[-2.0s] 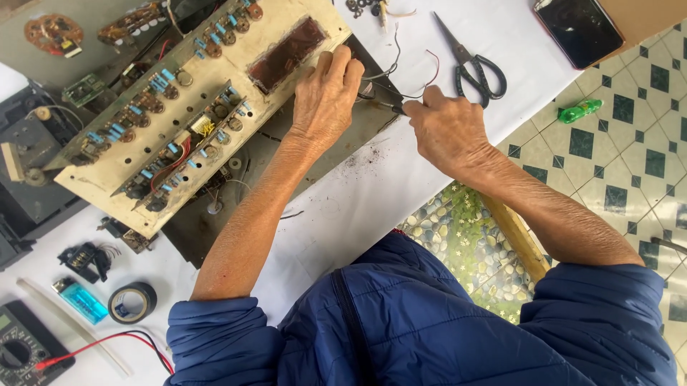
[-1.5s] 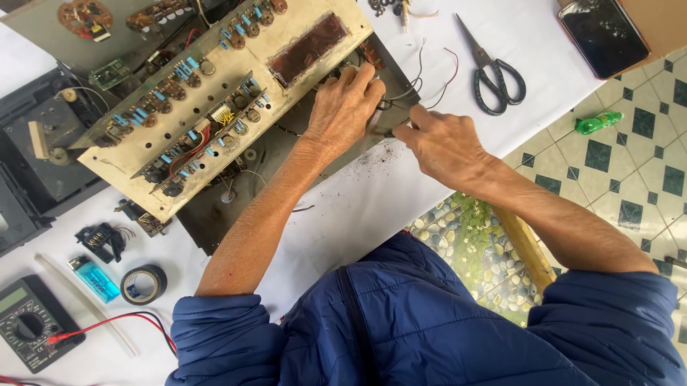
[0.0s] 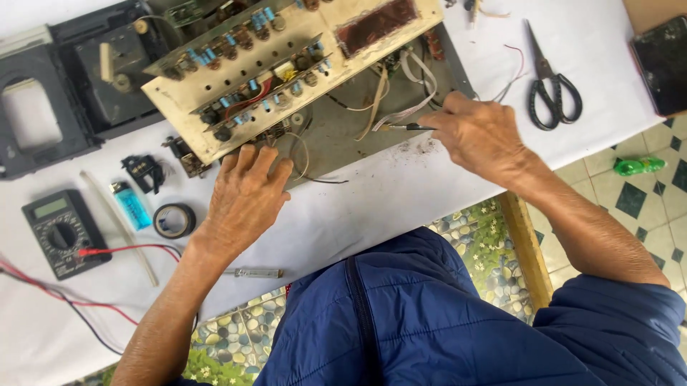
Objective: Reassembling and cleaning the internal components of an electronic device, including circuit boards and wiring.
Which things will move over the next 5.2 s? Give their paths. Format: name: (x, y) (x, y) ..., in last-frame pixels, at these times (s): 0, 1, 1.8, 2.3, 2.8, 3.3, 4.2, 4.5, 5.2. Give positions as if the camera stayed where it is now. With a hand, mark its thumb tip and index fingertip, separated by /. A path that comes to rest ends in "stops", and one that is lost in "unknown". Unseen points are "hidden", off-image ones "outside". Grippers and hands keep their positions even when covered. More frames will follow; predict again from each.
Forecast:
open metal electronics chassis with circuit boards: (306, 91) (313, 90) (312, 85) (311, 79) (305, 73) (303, 67) (303, 69) (295, 72) (296, 72)
small black-handled paintbrush: (416, 127) (411, 144) (283, 220) (409, 163) (304, 190) (365, 182) (428, 151) (312, 220) (344, 219)
left hand: (281, 195)/(285, 169) (235, 193)/(237, 201) (236, 190)/(228, 196) (225, 184)/(220, 192) (222, 185)/(216, 194) (222, 182)/(213, 190) (227, 184)/(213, 190) (222, 182)/(217, 195) (224, 184)/(217, 195)
right hand: (441, 133)/(428, 128) (440, 149)/(434, 134) (312, 226)/(292, 221) (427, 183)/(411, 171) (322, 206)/(309, 186) (394, 197)/(377, 182) (448, 174)/(428, 147) (353, 230)/(320, 214) (384, 226)/(355, 214)

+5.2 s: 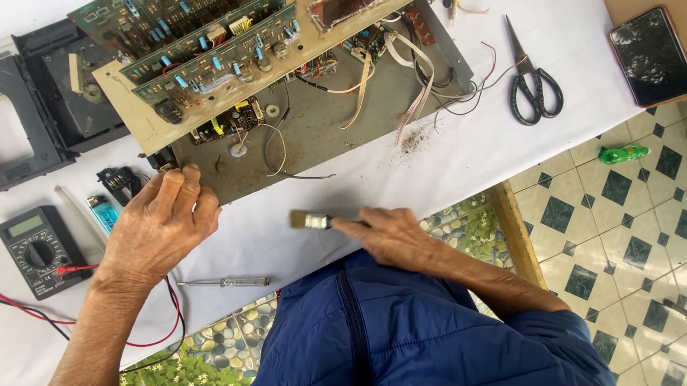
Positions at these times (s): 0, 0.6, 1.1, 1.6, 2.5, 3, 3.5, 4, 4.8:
small black-handled paintbrush: (330, 222) (373, 212) (388, 215) (316, 226) (422, 149) (324, 174) (317, 192) (422, 139) (424, 131)
right hand: (370, 226)/(339, 217) (410, 218)/(380, 209) (426, 220)/(399, 211) (353, 228)/(327, 220) (447, 168)/(420, 145) (366, 190)/(334, 173) (362, 202)/(325, 187) (437, 161)/(417, 137) (434, 143)/(427, 140)

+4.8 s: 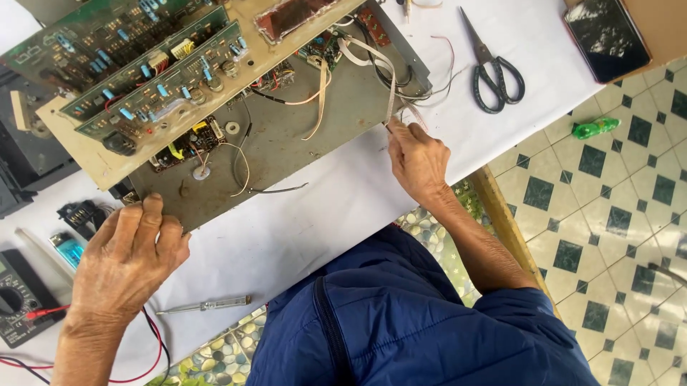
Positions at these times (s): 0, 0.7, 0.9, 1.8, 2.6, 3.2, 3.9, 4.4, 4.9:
open metal electronics chassis with circuit boards: (222, 101) (229, 106) (231, 107) (218, 102) (195, 75) (199, 71) (205, 68) (211, 63) (210, 63)
small black-handled paintbrush: (391, 128) (392, 139) (388, 143) (401, 140) (383, 109) (410, 113) (497, 152) (462, 152) (402, 149)
left hand: (179, 227)/(162, 230) (204, 230)/(180, 231) (240, 230)/(204, 214) (314, 122)/(313, 133) (298, 98)/(307, 124) (298, 102)/(307, 128) (296, 101)/(305, 130) (304, 99)/(308, 129) (302, 97)/(309, 127)
right hand: (403, 139)/(395, 137) (399, 147)/(400, 139) (395, 151)/(398, 147) (400, 147)/(405, 134) (385, 110)/(387, 103) (416, 114)/(411, 109) (499, 144)/(529, 146) (472, 140)/(482, 151) (406, 151)/(425, 156)

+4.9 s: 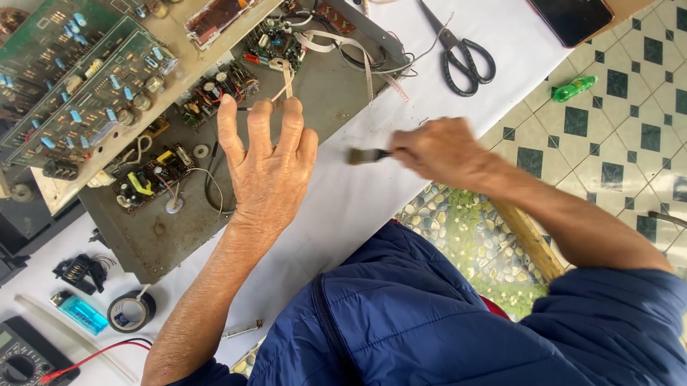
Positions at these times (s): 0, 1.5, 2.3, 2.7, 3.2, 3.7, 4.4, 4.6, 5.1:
small black-handled paintbrush: (386, 153) (373, 159) (426, 150) (455, 147) (490, 144) (417, 113) (474, 115) (511, 111) (519, 151)
right hand: (391, 155)/(410, 156) (395, 159)/(385, 153) (444, 145)/(444, 144) (493, 135)/(521, 151) (471, 132)/(509, 150) (423, 126)/(429, 121) (468, 120)/(497, 121) (512, 112)/(522, 115) (521, 129)/(553, 145)

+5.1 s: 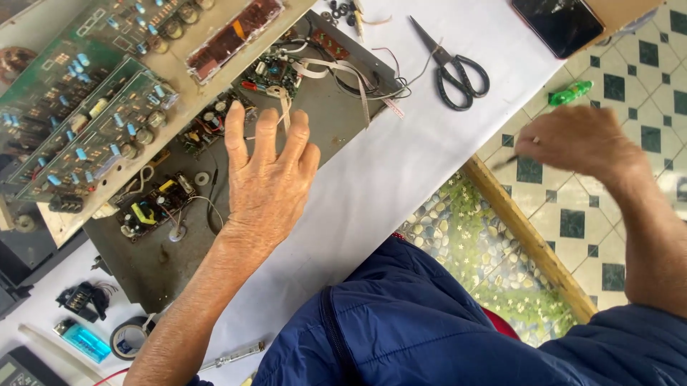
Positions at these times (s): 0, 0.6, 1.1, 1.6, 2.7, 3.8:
open metal electronics chassis with circuit boards: (185, 132) (186, 133) (186, 134) (187, 133) (187, 138) (209, 148)
small black-handled paintbrush: (516, 157) (477, 126) (475, 129) (511, 131) (430, 133) (375, 202)
left hand: (279, 149)/(290, 166) (275, 152)/(289, 167) (275, 150)/(292, 169) (278, 150)/(290, 167) (285, 161)/(293, 168) (294, 168)/(304, 175)
right hand: (517, 135)/(550, 150) (482, 124)/(500, 131) (484, 128)/(487, 127) (513, 122)/(519, 127) (442, 126)/(443, 123) (409, 207)/(398, 203)

